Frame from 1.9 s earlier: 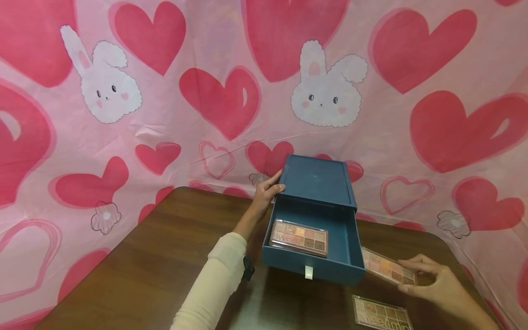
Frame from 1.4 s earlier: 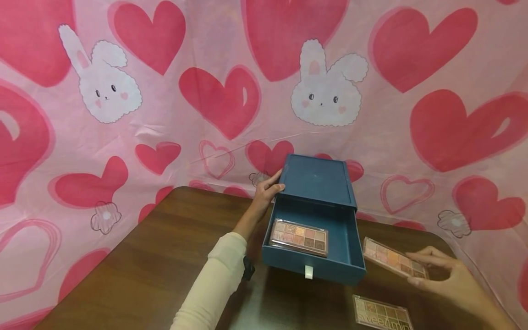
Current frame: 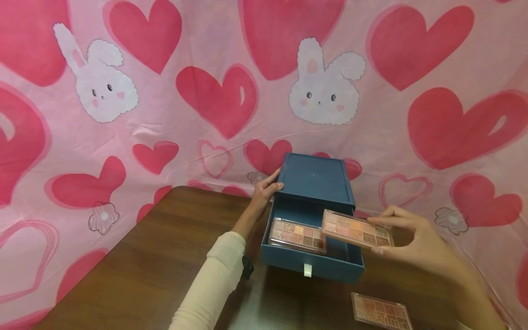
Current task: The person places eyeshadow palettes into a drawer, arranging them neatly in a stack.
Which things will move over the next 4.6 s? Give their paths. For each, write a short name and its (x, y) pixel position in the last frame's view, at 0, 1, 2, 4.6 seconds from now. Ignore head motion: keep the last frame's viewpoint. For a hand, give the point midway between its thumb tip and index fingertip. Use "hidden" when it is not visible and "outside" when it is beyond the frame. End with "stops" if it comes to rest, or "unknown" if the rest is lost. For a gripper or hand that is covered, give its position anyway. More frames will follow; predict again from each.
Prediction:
pink and orange eyeshadow palette: (356, 230) (304, 230) stops
right hand: (373, 239) (315, 235) (317, 234) (397, 320)

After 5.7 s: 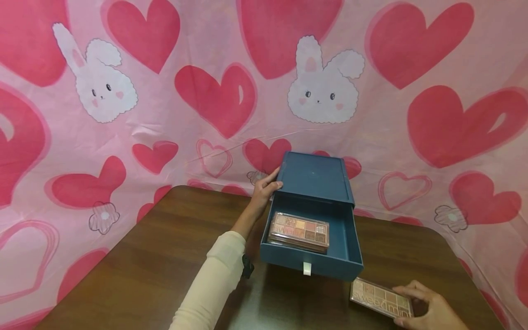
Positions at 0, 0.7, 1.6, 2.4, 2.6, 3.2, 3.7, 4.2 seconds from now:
beige lettered eyeshadow palette: (381, 300) (388, 289) (398, 269) (392, 247) (381, 244) (343, 232) (316, 225) (303, 226)
right hand: (397, 309) (404, 299) (417, 280) (410, 257) (398, 253) (358, 241) (330, 231) (315, 231)

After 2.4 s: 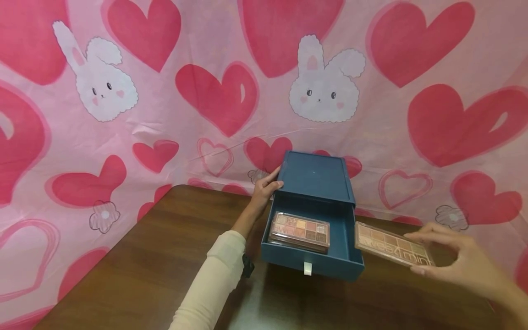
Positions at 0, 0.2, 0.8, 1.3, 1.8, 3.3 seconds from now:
beige lettered eyeshadow palette: (394, 246) (383, 242) (345, 230) (317, 224) (304, 224) (304, 224)
right hand: (412, 256) (400, 251) (359, 239) (331, 230) (317, 230) (301, 270)

